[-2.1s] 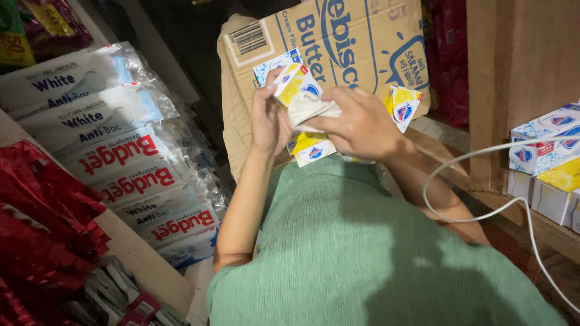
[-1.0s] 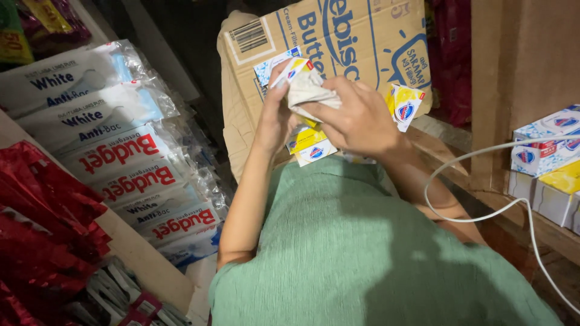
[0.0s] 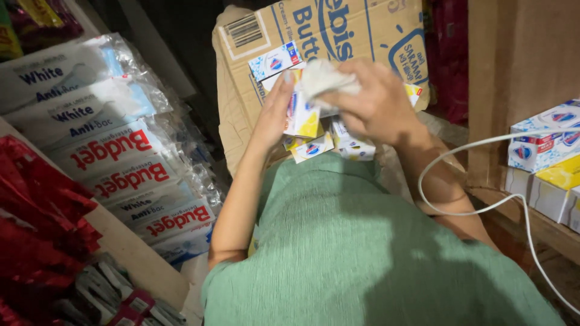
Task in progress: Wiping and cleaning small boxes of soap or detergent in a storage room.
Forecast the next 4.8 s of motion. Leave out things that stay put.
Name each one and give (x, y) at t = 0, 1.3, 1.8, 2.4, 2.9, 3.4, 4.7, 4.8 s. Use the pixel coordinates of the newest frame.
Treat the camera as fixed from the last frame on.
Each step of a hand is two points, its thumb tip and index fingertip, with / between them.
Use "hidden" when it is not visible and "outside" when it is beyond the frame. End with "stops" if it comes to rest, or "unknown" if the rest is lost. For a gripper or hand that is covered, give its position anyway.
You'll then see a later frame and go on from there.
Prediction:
white cleaning cloth: (324, 81) (340, 99) (347, 96) (342, 90) (363, 110) (385, 132) (361, 104) (360, 104)
yellow and white soap box: (303, 109) (309, 111) (307, 103) (312, 89) (326, 84) (389, 86) outside outside
left hand: (288, 81)/(304, 73) (310, 89)/(307, 81) (314, 97)/(288, 72) (316, 110)/(313, 82) (336, 104)/(303, 84) (373, 110)/(374, 63) (550, 162)/outside (553, 162)/outside
right hand: (344, 106)/(322, 97) (356, 121)/(339, 116) (351, 117)/(344, 111) (357, 117)/(341, 103) (355, 116)/(357, 71) (402, 95)/(388, 73) (371, 111)/(357, 89) (369, 111)/(356, 89)

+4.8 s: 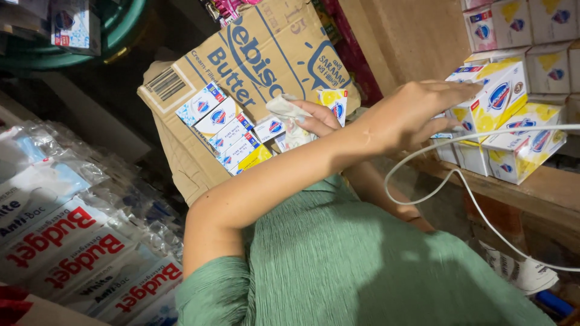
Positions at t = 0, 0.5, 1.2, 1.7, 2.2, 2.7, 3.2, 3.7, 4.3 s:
white cleaning cloth: (290, 118) (286, 116) (331, 93) (331, 105) (294, 78) (259, 114) (265, 119) (263, 117) (278, 77)
yellow and white soap box: (489, 98) (485, 97) (457, 121) stops
yellow and white soap box: (269, 129) (269, 129) (269, 129) (267, 119) (264, 105) (249, 90) (239, 105) (248, 93) (242, 113)
left hand: (456, 124)/(480, 88) (443, 120)/(480, 92) (234, 90)/(216, 64) (279, 118)/(279, 105) (252, 92)/(263, 73) (223, 84)/(232, 61) (215, 91)/(233, 69) (259, 124)/(239, 75) (263, 125)/(244, 82)
right hand: (299, 122)/(283, 105) (291, 124)/(279, 106) (337, 82)/(328, 57) (334, 112)/(324, 82) (301, 110)/(280, 93) (281, 133)/(261, 125) (281, 135)/(259, 132) (291, 135)/(262, 127) (292, 112)/(266, 101)

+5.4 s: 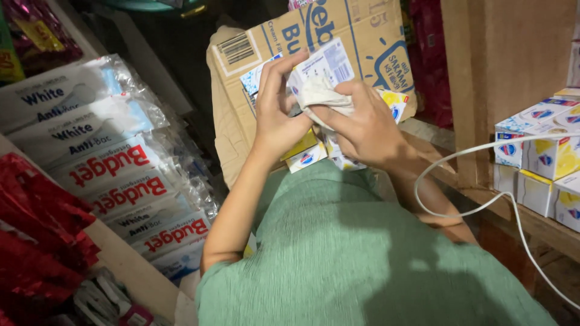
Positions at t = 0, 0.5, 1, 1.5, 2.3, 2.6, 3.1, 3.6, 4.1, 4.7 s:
white cleaning cloth: (324, 98) (339, 74) (355, 64) (321, 94) (347, 91) (344, 79) (342, 90) (333, 77) (332, 86) (333, 95)
yellow and white soap box: (321, 72) (309, 77) (316, 77) (322, 77) (297, 92) (302, 99) (284, 84) (303, 81) (306, 80) (309, 71)
left hand: (317, 106)/(305, 57) (311, 111)/(287, 67) (313, 111)/(313, 54) (310, 117)/(312, 64) (302, 104)/(294, 82) (301, 106)/(297, 89) (291, 98)/(280, 62) (295, 101)/(295, 74) (293, 104)/(298, 79) (304, 112)/(294, 70)
right hand: (341, 119)/(318, 100) (344, 109)/(326, 87) (358, 99)/(345, 72) (340, 115)/(317, 102) (351, 109)/(337, 85) (349, 109)/(331, 87) (357, 116)/(333, 98) (341, 110)/(321, 89) (342, 109)/(322, 96) (350, 110)/(329, 96)

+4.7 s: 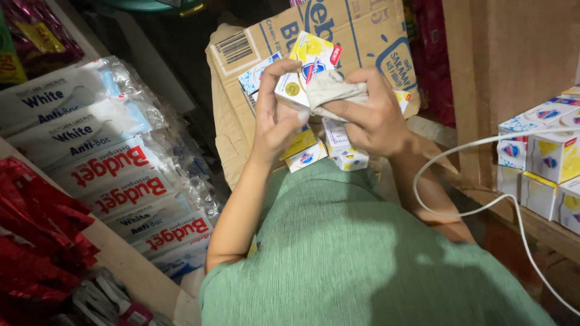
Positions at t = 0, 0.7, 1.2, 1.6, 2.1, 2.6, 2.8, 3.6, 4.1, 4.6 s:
white cleaning cloth: (333, 92) (371, 66) (366, 84) (372, 85) (373, 81) (434, 72) (444, 72) (358, 69) (350, 75) (345, 72)
yellow and white soap box: (307, 69) (320, 64) outside outside outside stops
yellow and white soap box: (402, 101) (402, 101) (402, 101) (402, 101) hidden hidden hidden (326, 67) (320, 68) (311, 64)
left hand: (305, 110)/(293, 68) (309, 96)/(299, 50) (530, 173)/outside outside (553, 164)/outside (383, 132)/(404, 81) (375, 125)/(406, 84) (321, 91)/(338, 37) (315, 96)/(331, 36) (288, 70)/(309, 30)
right hand: (352, 108)/(330, 94) (379, 72)/(363, 43) (371, 95)/(361, 66) (374, 98)/(361, 70) (375, 98)/(362, 71) (436, 89)/(437, 55) (437, 94)/(447, 58) (363, 98)/(347, 76) (360, 106)/(344, 84) (349, 102)/(331, 80)

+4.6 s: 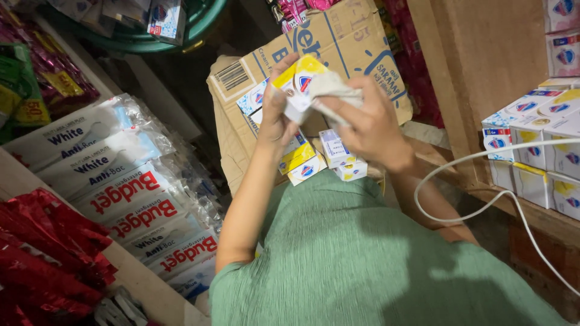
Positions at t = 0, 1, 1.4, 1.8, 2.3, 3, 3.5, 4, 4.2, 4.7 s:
white cleaning cloth: (332, 91) (325, 84) (314, 106) (318, 105) (345, 84) (323, 115) (334, 95) (334, 81) (347, 67) (337, 81)
yellow and white soap box: (301, 86) (296, 88) (312, 96) (310, 101) (308, 106) (315, 100) (310, 91) (314, 99) (318, 92) (308, 101)
left hand: (279, 94)/(297, 56) (278, 102)/(302, 54) (319, 143)/(315, 67) (317, 142)/(306, 74) (320, 144)/(314, 72) (328, 131)/(309, 57) (293, 118)/(294, 88) (322, 112)/(310, 77) (318, 115)/(311, 79) (315, 112)/(305, 87)
right hand: (338, 117)/(319, 100) (326, 111)/(310, 87) (335, 124)/(308, 115) (341, 124)/(313, 118) (361, 104)/(336, 90) (343, 131)/(321, 128) (348, 112)/(324, 107) (346, 102)/(322, 90) (357, 90)/(334, 74) (350, 106)/(325, 88)

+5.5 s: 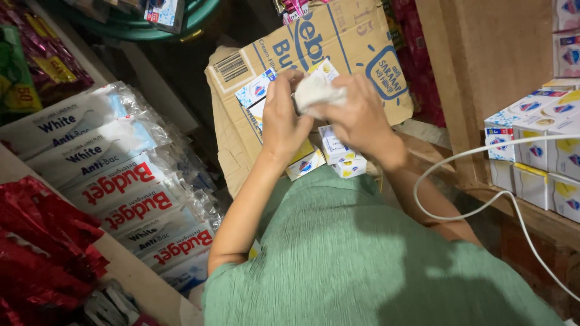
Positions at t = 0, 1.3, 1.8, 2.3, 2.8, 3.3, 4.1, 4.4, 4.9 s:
white cleaning cloth: (317, 94) (341, 98) (352, 62) (350, 84) (356, 105) (370, 103) (410, 97) (416, 101) (416, 100)
yellow and white soap box: (317, 81) (324, 65) (316, 67) (319, 88) (326, 85) (345, 118) outside outside hidden
left hand: (307, 110)/(297, 75) (316, 97)/(301, 73) (310, 102)/(297, 79) (316, 105)/(311, 76) (322, 93)/(313, 62) (344, 102)/(338, 89) outside outside outside
right hand: (333, 115)/(311, 108) (343, 72)/(347, 48) (356, 89)/(342, 65) (344, 102)/(342, 75) (351, 103)/(351, 73) (354, 121)/(362, 80) (433, 97)/(434, 78) (439, 91)/(429, 78) (435, 98)/(425, 85)

